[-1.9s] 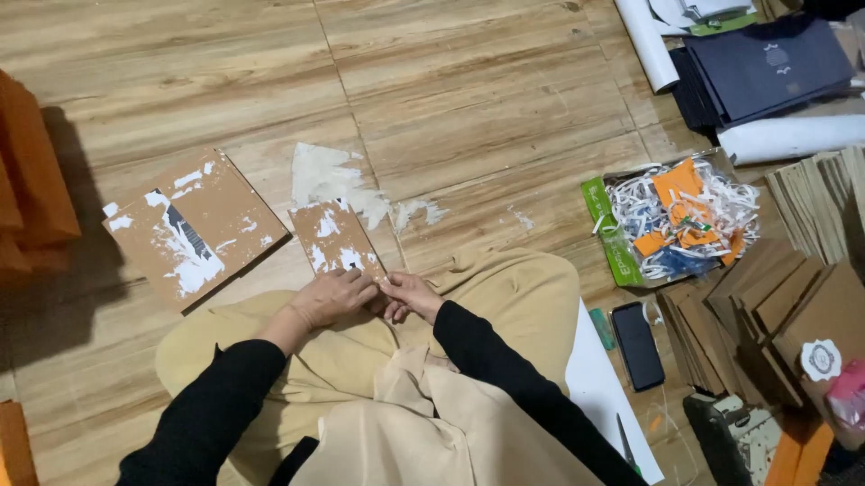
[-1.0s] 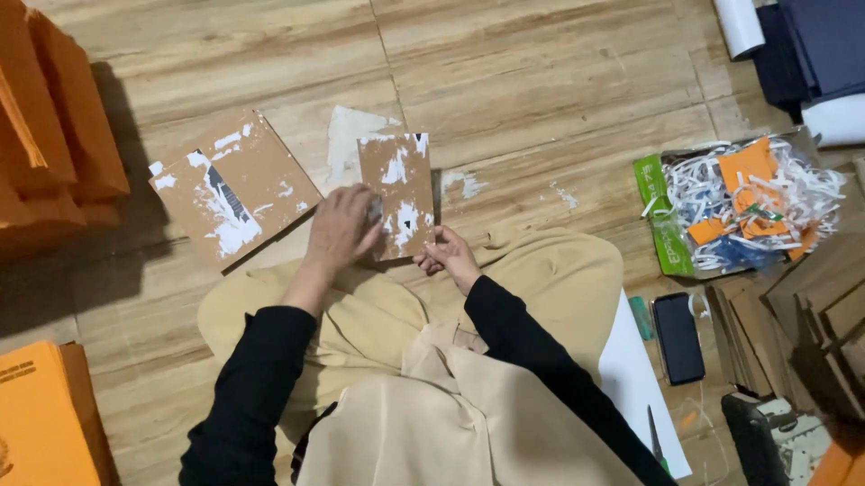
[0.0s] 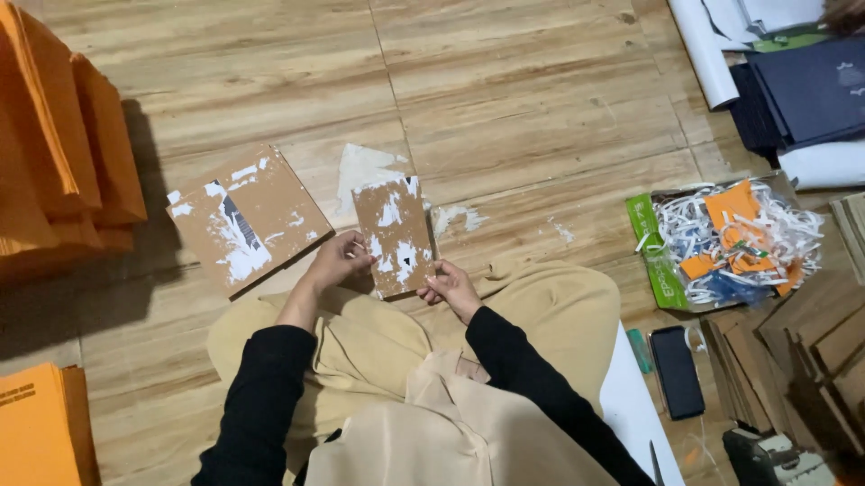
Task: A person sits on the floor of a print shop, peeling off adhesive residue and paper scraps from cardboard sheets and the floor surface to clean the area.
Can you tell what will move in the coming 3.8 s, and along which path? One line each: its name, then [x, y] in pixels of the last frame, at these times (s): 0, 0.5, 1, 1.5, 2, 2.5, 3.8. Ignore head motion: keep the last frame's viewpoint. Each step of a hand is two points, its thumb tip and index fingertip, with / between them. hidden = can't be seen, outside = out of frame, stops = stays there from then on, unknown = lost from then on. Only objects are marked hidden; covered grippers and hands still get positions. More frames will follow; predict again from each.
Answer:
small brown cardboard strip with white patches and a black speck: [393, 236] [361, 206] [270, 190] [277, 188] [284, 199] [376, 224] [355, 205]
left hand: [374, 262]/[369, 249] [333, 225]/[329, 211] [264, 230]/[252, 225] [262, 225]/[257, 220] [276, 217]/[258, 222] [350, 237]/[345, 222] [318, 217]/[316, 206]
right hand: [428, 279]/[426, 266] [612, 130]/[602, 128] [460, 248]/[451, 238] [432, 283]/[431, 280] [432, 286]/[429, 283] [439, 263]/[428, 277] [434, 277]/[431, 270]

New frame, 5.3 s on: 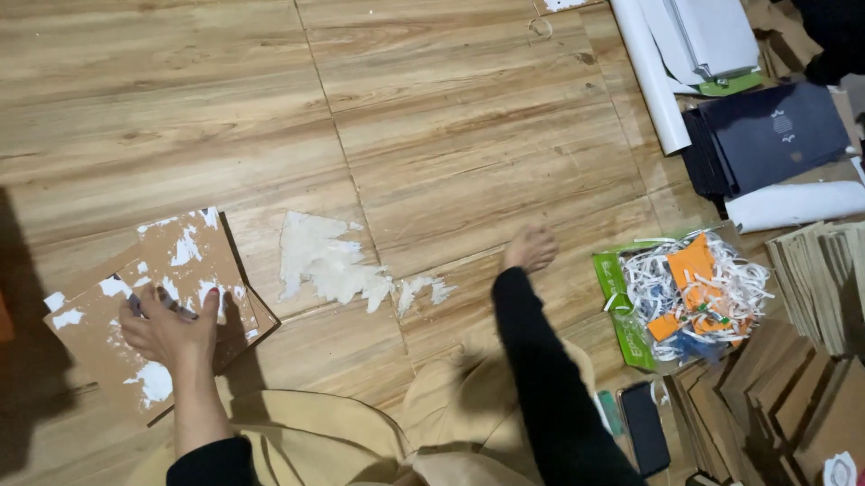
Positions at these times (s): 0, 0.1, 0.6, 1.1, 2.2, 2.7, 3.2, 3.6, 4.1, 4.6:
white paper sheet with an attached cardboard strip: hidden hidden hidden hidden hidden outside outside [607, 101] [592, 159] [459, 271]
left hand: [212, 294]/[153, 289] [228, 292]/[161, 287] [250, 296]/[202, 279] [250, 296]/[211, 281] [254, 293]/[212, 277] [386, 277]/[381, 261] [537, 202]/[539, 216] [544, 179]/[542, 187] [500, 230]/[444, 206] [314, 299]/[326, 297]
right hand: [539, 228]/[552, 235] [482, 238]/[503, 225] [471, 240]/[493, 223] [475, 238]/[493, 222] [473, 239]/[495, 222] [503, 255]/[523, 234] [565, 244]/[564, 246] [562, 233]/[554, 234] [537, 232]/[522, 226] [422, 342]/[433, 338]

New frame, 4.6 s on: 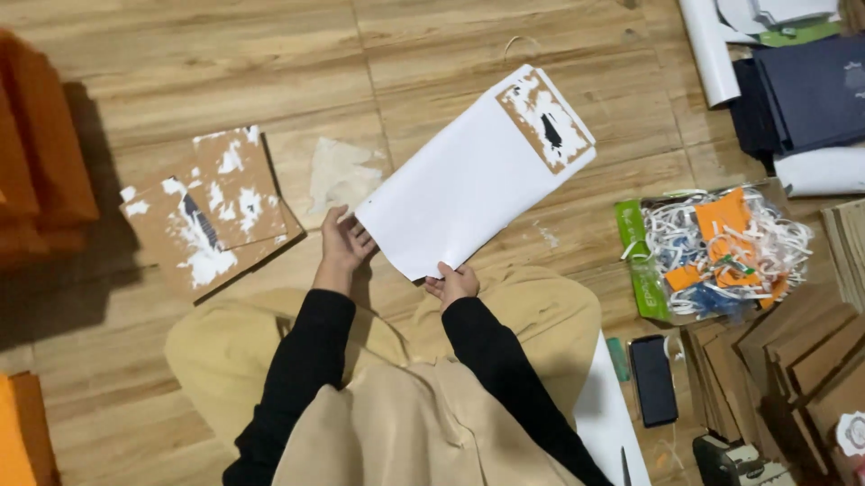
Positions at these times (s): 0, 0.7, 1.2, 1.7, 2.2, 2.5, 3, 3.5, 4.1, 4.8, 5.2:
small brown cardboard strip with white patches and a black speck: [236, 186] [236, 186] [236, 186] [236, 186] [236, 186] [236, 186] [236, 186] [234, 166] [235, 82] [411, 13] [430, 38]
medium rectangular cardboard panel with white speckles: [270, 240] [270, 240] [270, 240] [270, 240] [270, 240] [270, 240] [270, 240] [266, 234] [265, 183] [341, 133] [442, 158]
large square cardboard panel with black and white paper residue: [188, 229] [188, 229] [188, 229] [188, 229] [188, 229] [188, 229] [212, 205] [197, 213] [181, 153] [286, 138] [397, 162]
white paper sheet with an attached cardboard strip: [473, 175] [442, 177] [439, 179] [438, 179] [445, 186] stops
left hand: [345, 208]/[357, 214] [336, 161]/[346, 145] [335, 157]/[350, 141] [338, 148]/[352, 138] [376, 180]/[390, 152] [382, 179]/[392, 158] [218, 197]/[180, 178] [185, 239]/[153, 232] [136, 191]/[125, 175] [222, 170]/[227, 149] [333, 193]/[342, 175]
right hand: [439, 264]/[451, 265] [378, 258]/[384, 270] [385, 251]/[384, 264] [423, 141]/[423, 139] [435, 135]/[429, 130] [489, 151]/[488, 149] [326, 184]/[330, 173] [236, 211]/[287, 187] [236, 162]/[293, 91] [418, 64]/[427, 65] [402, 189]/[462, 135]

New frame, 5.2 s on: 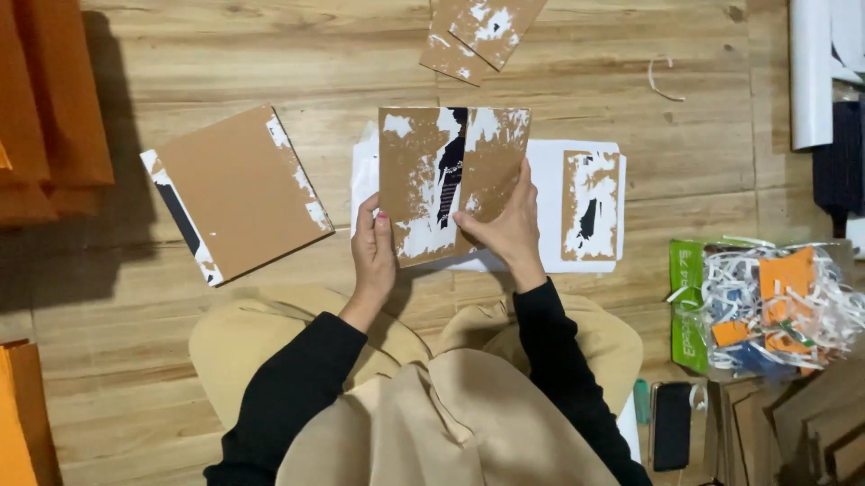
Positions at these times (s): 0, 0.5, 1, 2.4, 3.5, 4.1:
medium rectangular cardboard panel with white speckles: [495, 178] [625, 57] [572, 78] stops
large square cardboard panel with black and white paper residue: [449, 184] [433, 189] [490, 233] [501, 203] stops
left hand: [375, 216]/[385, 193] [354, 215]/[364, 194] [422, 238]/[433, 227] [446, 210]/[444, 207] stops
right hand: [451, 217]/[526, 160] [614, 57]/[715, 46] [545, 256]/[547, 259] [554, 216]/[564, 213] [557, 216]/[564, 207] [554, 216]/[561, 206]

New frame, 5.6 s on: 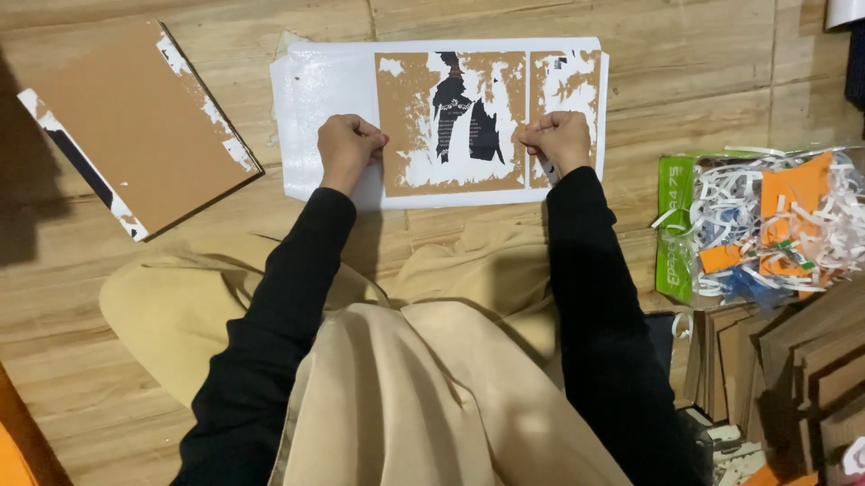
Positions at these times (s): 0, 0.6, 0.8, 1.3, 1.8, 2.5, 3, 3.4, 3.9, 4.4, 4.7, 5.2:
left hand: [383, 137]/[380, 137] [385, 137]/[381, 138] [385, 137]/[381, 140] [385, 138]/[381, 139] [384, 139]/[381, 141] [381, 137]/[377, 139] [381, 139]/[376, 138] [381, 139]/[377, 140] [382, 139]/[377, 139] [378, 142]/[374, 139] [389, 143]/[402, 114] [410, 137]/[406, 99]
right hand: [519, 136]/[529, 131] [523, 137]/[529, 132] [521, 136]/[528, 132] [522, 138]/[529, 133] [520, 137]/[528, 134] [519, 136]/[527, 134] [518, 135]/[527, 133] [517, 137]/[526, 135] [517, 139]/[526, 135] [518, 139]/[526, 136] [528, 140]/[539, 124] outside

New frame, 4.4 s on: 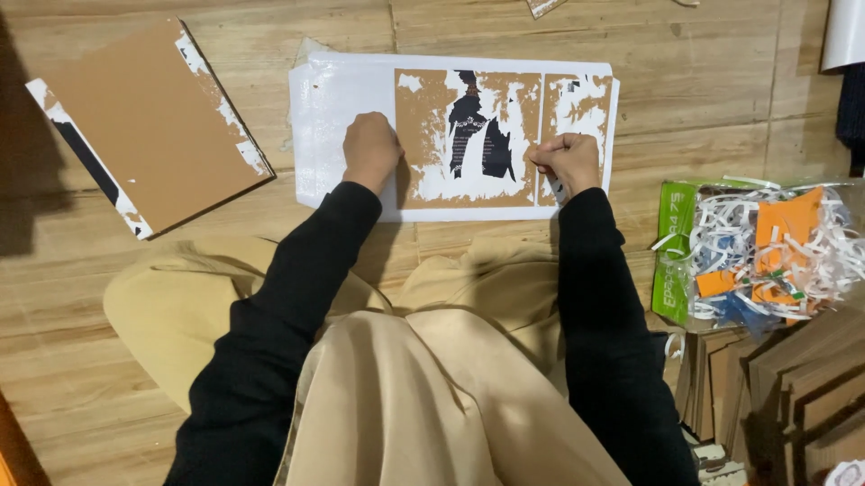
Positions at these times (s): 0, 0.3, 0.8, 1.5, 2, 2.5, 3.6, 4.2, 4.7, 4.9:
medium rectangular cardboard panel with white speckles: [543, 5] [543, 5] outside outside [410, 98] [308, 217] [283, 137] [257, 120] [245, 136] [256, 149]
left hand: [391, 150]/[387, 146] [404, 152]/[419, 124] [425, 147]/[423, 110] [416, 159]/[425, 119] [416, 180]/[410, 153] [334, 171]/[338, 161] [309, 150]/[309, 143] [319, 139]/[323, 139] [317, 144]/[314, 141] [318, 149]/[313, 147]
right hand: [530, 155]/[538, 152] [539, 156]/[550, 141] outside/[601, 5] outside [522, 120]/[517, 129] [435, 186]/[441, 182] [386, 171]/[397, 165] [394, 165]/[400, 159] [390, 172]/[398, 167] [390, 181]/[397, 177]

